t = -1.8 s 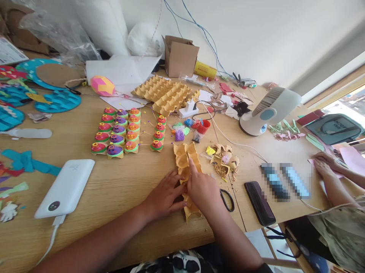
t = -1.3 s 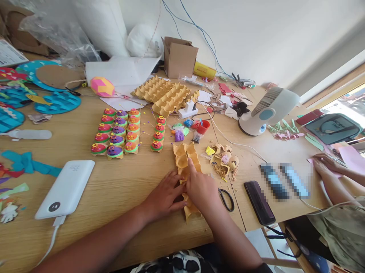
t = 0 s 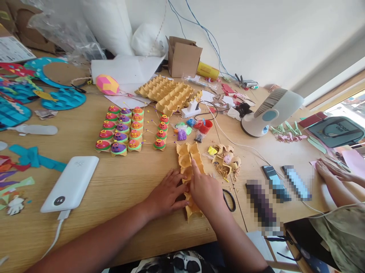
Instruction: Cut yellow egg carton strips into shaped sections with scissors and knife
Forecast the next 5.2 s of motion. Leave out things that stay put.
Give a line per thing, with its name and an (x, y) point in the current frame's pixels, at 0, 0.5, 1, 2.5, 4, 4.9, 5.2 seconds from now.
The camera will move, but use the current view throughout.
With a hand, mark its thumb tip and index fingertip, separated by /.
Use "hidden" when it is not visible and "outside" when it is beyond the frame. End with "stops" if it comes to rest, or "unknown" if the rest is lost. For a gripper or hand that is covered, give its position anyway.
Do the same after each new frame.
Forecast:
right hand: (194, 177)/(195, 159) (194, 176)/(194, 157) (194, 175)/(194, 157) (193, 171)/(195, 154) (193, 172)/(194, 153) (192, 171)/(194, 151) (193, 175)/(194, 156)

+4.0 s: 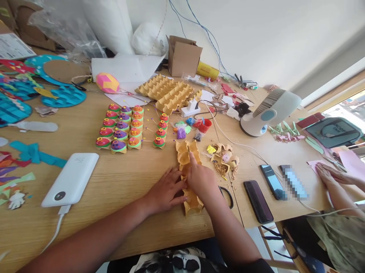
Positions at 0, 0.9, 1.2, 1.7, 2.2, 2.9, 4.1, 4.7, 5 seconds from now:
right hand: (192, 170)/(193, 151) (191, 168)/(193, 150) (192, 173)/(193, 154) (192, 173)/(193, 155) (191, 173)/(193, 155) (191, 169)/(193, 152) (193, 180)/(194, 162) (195, 160)/(195, 147) (192, 160)/(192, 147)

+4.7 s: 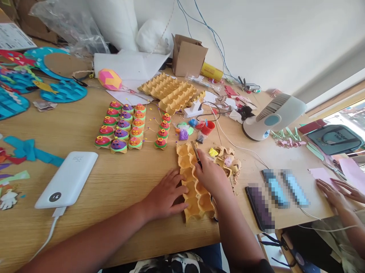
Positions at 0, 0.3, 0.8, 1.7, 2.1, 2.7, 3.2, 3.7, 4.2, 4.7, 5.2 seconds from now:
red utility knife: (198, 157) (194, 158) (190, 156) (193, 164) (194, 168) (195, 158) (193, 157) (191, 157) (191, 156) hidden hidden
right hand: (197, 163)/(198, 150) (194, 164)/(194, 149) (192, 166)/(194, 150) (189, 157)/(190, 145) (188, 155)/(189, 146) (195, 162)/(194, 147) (192, 164)/(193, 149) (192, 165)/(193, 150) (191, 161)/(192, 148) stops

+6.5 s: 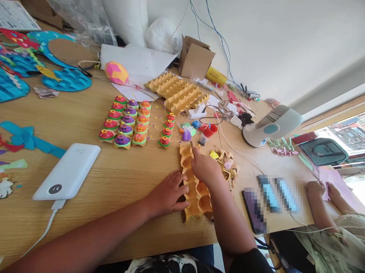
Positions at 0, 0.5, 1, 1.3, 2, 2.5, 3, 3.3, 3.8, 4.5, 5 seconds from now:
red utility knife: hidden (195, 166) hidden hidden hidden (193, 155) (192, 155) (193, 154) (193, 157) (203, 159) (213, 154)
left hand: (187, 202)/(185, 193) (187, 202)/(185, 193) (187, 203)/(186, 194) (187, 204)/(185, 194) (187, 202)/(185, 194) (187, 204)/(185, 194) (186, 203)/(185, 194) (186, 203)/(185, 194) (186, 204)/(185, 195) (185, 203)/(184, 195) (184, 199)/(184, 185)
right hand: (194, 159)/(194, 147) (192, 156)/(193, 145) (193, 169)/(195, 154) (194, 170)/(195, 154) (194, 157)/(193, 145) (194, 160)/(194, 147) (194, 163)/(195, 148) (195, 161)/(195, 147) (194, 162)/(194, 148) (200, 157)/(199, 146) (207, 157)/(207, 155)

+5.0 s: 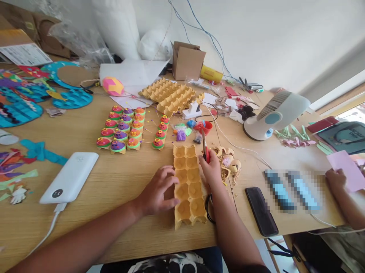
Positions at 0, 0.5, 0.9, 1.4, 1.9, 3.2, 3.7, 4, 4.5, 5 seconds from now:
red utility knife: (206, 151) (203, 156) (199, 152) (207, 161) (196, 176) (190, 181) (190, 178) (191, 178) (193, 184) (195, 183)
left hand: (178, 199)/(178, 185) (178, 179)/(180, 165) (178, 169)/(179, 164) (178, 170)/(179, 163) (178, 170)/(179, 164) (179, 171)/(179, 169) stops
right hand: (200, 155)/(201, 153) (197, 158)/(199, 153) (199, 160)/(197, 149) (196, 161)/(200, 152) (187, 172)/(189, 165) (185, 177)/(183, 169) (185, 175)/(183, 168) (184, 176)/(184, 168) (184, 177)/(184, 171) (187, 175)/(187, 170)

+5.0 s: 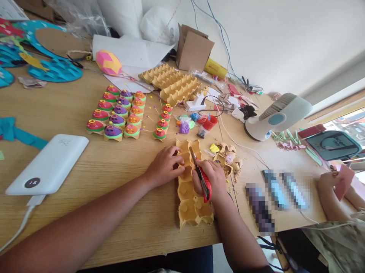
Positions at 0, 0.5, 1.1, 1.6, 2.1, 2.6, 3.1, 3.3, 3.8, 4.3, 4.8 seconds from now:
red utility knife: (202, 179) (201, 172) (199, 176) (196, 182) (197, 184) (195, 183) (200, 183) (197, 178) (197, 178) (200, 183) (198, 182)
right hand: (193, 170)/(193, 165) (191, 165)/(193, 163) (191, 168)/(191, 162) (189, 171)/(190, 165) (189, 171)/(190, 169) stops

